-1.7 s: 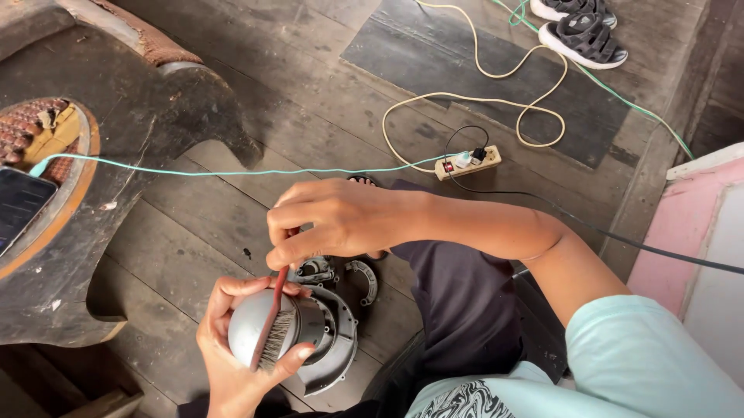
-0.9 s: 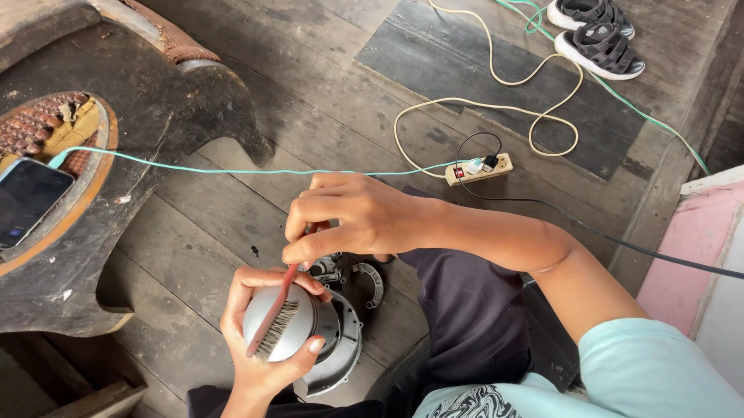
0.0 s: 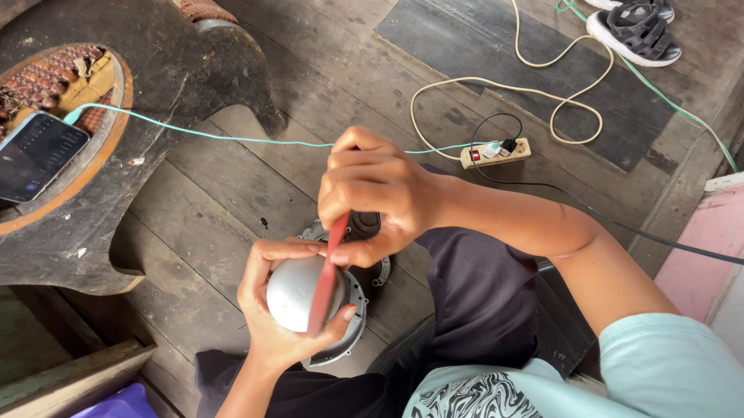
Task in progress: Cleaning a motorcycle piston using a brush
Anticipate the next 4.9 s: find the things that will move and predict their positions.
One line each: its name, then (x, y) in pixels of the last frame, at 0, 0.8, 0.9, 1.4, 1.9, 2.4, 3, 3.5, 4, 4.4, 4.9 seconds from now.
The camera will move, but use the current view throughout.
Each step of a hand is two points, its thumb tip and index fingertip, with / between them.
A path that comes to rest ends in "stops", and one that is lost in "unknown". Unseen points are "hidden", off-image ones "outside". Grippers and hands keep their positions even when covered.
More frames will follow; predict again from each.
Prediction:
silver metal piston: (306, 294) (310, 304) (310, 308) (315, 312) (305, 305) (309, 305) (312, 304) (313, 312) (308, 328) (307, 332) (312, 326)
red-handled wire brush: (335, 242) (335, 245) (340, 264) (330, 254) (324, 221) (319, 252) (333, 264) (315, 238) (332, 289) (328, 267) (333, 266)
left hand: (350, 308)/(307, 254) (355, 306)/(305, 264) (357, 307)/(308, 266) (359, 314)/(305, 269) (355, 304)/(292, 263) (356, 299)/(293, 266) (357, 300)/(290, 264) (357, 302)/(281, 270) (349, 313)/(280, 292) (348, 309)/(272, 288) (352, 307)/(280, 284)
right hand: (323, 246)/(337, 225) (323, 257)/(336, 236) (327, 278)/(335, 257) (318, 264)/(324, 242) (317, 228)/(329, 210) (312, 263)/(322, 240) (324, 277)/(328, 255) (314, 254)/(317, 226) (330, 309)/(327, 278) (326, 286)/(326, 258) (330, 285)/(332, 255)

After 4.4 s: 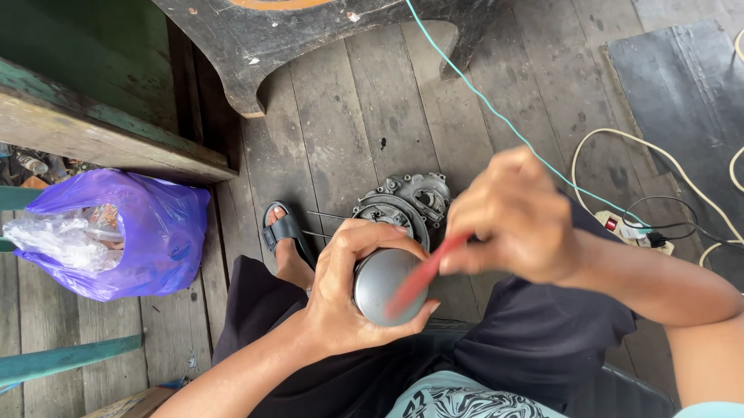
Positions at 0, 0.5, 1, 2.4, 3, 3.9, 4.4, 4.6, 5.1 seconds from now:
silver metal piston: (391, 287) (398, 285) (397, 282) (394, 288) (396, 288) (405, 286) (421, 283) (432, 286) (460, 298)
red-handled wire brush: (449, 246) (455, 249) (455, 262) (446, 284) (446, 289) (463, 239) (482, 270) (504, 259) (524, 256)
left hand: (434, 294)/(395, 229) (438, 295)/(406, 231) (438, 288)/(404, 229) (431, 307)/(405, 235) (432, 317)/(408, 235) (441, 299)/(419, 226) (456, 309)/(429, 221) (465, 317)/(444, 225) (484, 332)/(457, 226)
right hand: (433, 261)/(455, 237) (439, 263)/(463, 240) (440, 275)/(464, 248) (432, 295)/(453, 268) (433, 304)/(450, 275) (448, 247)/(476, 222) (478, 259)/(487, 247) (500, 253)/(501, 239) (515, 260)/(501, 230)

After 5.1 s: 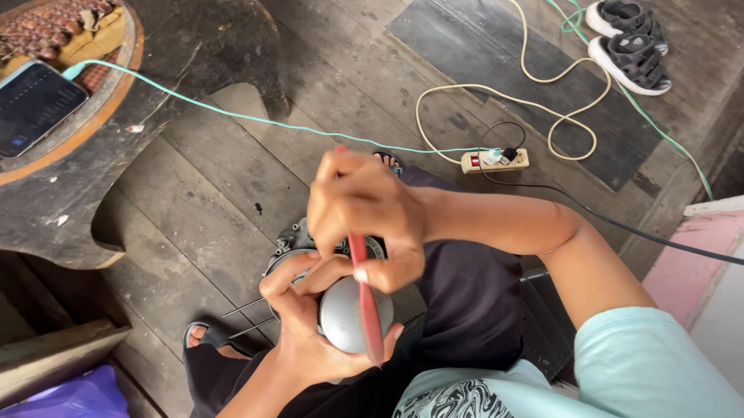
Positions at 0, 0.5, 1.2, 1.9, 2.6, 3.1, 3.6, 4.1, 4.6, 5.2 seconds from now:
silver metal piston: (355, 315) (352, 310) (339, 298) (344, 303) (342, 307) (326, 302) (335, 307) (335, 309) (343, 305) (326, 303)
red-handled wire brush: (359, 258) (357, 279) (344, 227) (340, 268) (348, 287) (328, 249) (334, 244) (341, 284) (341, 236) (319, 214)
left hand: (395, 323)/(309, 262) (392, 332)/(321, 278) (381, 326)/(316, 274) (381, 326)/(321, 275) (384, 329)/(314, 290) (369, 323)/(299, 275) (376, 328)/(310, 279) (383, 330)/(313, 284) (379, 335)/(320, 276) (331, 326)/(323, 258)
right hand: (354, 266)/(328, 250) (352, 284)/(325, 272) (336, 220)/(317, 209) (329, 262)/(308, 260) (342, 292)/(311, 282) (319, 245)/(299, 232) (318, 240)/(303, 216) (326, 289)/(313, 270) (325, 233)/(314, 210) (313, 210)/(289, 162)

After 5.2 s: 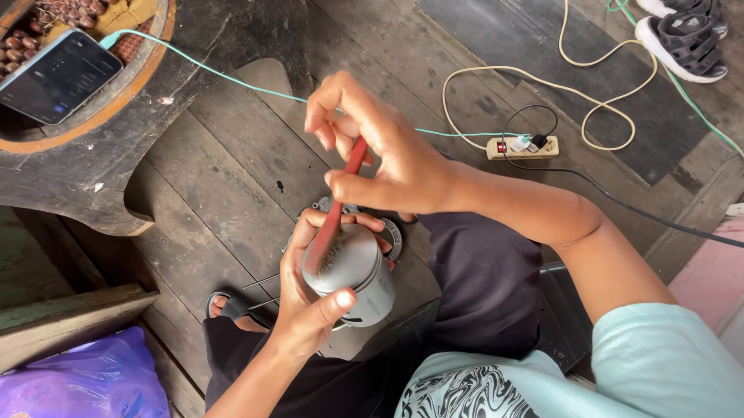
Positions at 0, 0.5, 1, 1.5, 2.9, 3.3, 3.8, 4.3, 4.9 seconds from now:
silver metal piston: (349, 274) (353, 277) (352, 266) (350, 273) (349, 267) (354, 268) (351, 269) (336, 266) (341, 265)
red-handled wire brush: (345, 186) (357, 206) (362, 245) (356, 241) (356, 233) (359, 224) (355, 249) (324, 177) (346, 211)
left hand: (354, 296)/(346, 231) (401, 305)/(369, 239) (398, 294)/(368, 226) (400, 300)/(364, 237) (399, 292)/(361, 228) (403, 294)/(365, 225) (399, 294)/(367, 235) (386, 289)/(351, 236) (387, 287)/(352, 224)
right hand: (339, 181)/(318, 130) (344, 204)/(319, 153) (349, 250)/(323, 217) (341, 234)/(320, 196) (340, 228)/(329, 166) (345, 213)/(334, 155) (345, 247)/(332, 209) (311, 179)/(293, 167) (330, 218)/(304, 179)

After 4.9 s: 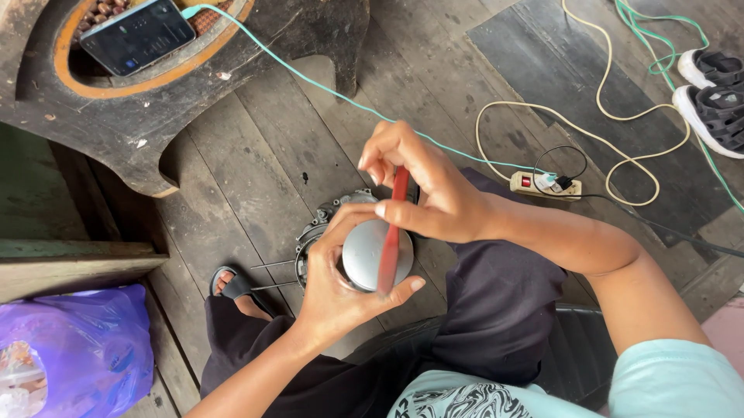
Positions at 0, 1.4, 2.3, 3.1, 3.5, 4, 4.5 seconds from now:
silver metal piston: (377, 255) (371, 260) (368, 267) (382, 285) (376, 280) (387, 298) (383, 303)
red-handled wire brush: (398, 204) (403, 205) (391, 225) (401, 243) (394, 194) (396, 209) (397, 226)
left hand: (416, 286)/(395, 219) (412, 287)/(387, 229) (409, 290)/(378, 233) (410, 305)/(386, 245) (412, 302)/(382, 240) (425, 322)/(401, 253) (422, 324)/(396, 256)
right hand: (380, 208)/(367, 166) (385, 209)/(378, 160) (380, 230)/(375, 198) (396, 244)/(409, 203) (383, 185)/(402, 112) (382, 208)/(389, 145) (382, 226)/(383, 174)

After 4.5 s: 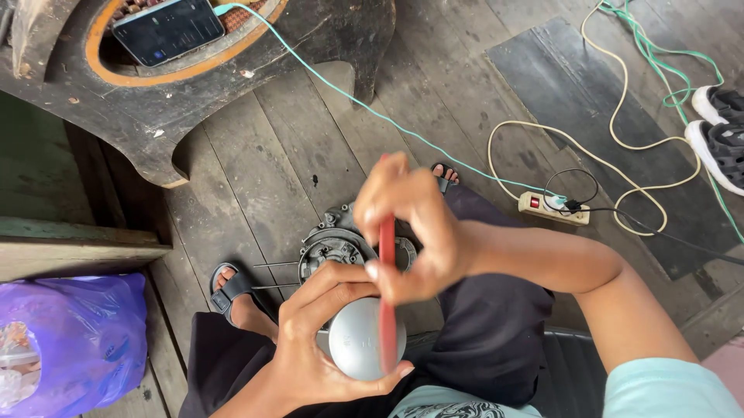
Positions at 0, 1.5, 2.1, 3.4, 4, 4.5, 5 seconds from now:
silver metal piston: (366, 339) (371, 327) (372, 326) (374, 327) (380, 329) (384, 340) (378, 329)
red-handled wire brush: (387, 265) (389, 247) (383, 298) (387, 290) (386, 268) (391, 246) (389, 249)
left hand: (405, 365)/(384, 291) (407, 349)/(386, 283) (410, 349)/(385, 288) (408, 355)/(389, 291) (410, 356)/(387, 292) (415, 369)/(391, 309) (409, 356)/(385, 295)
right hand: (372, 260)/(377, 211) (376, 242)/(387, 189) (371, 304)/(377, 269) (373, 297)/(382, 255) (376, 270)/(371, 224) (379, 235)/(396, 174) (376, 241)/(384, 170)

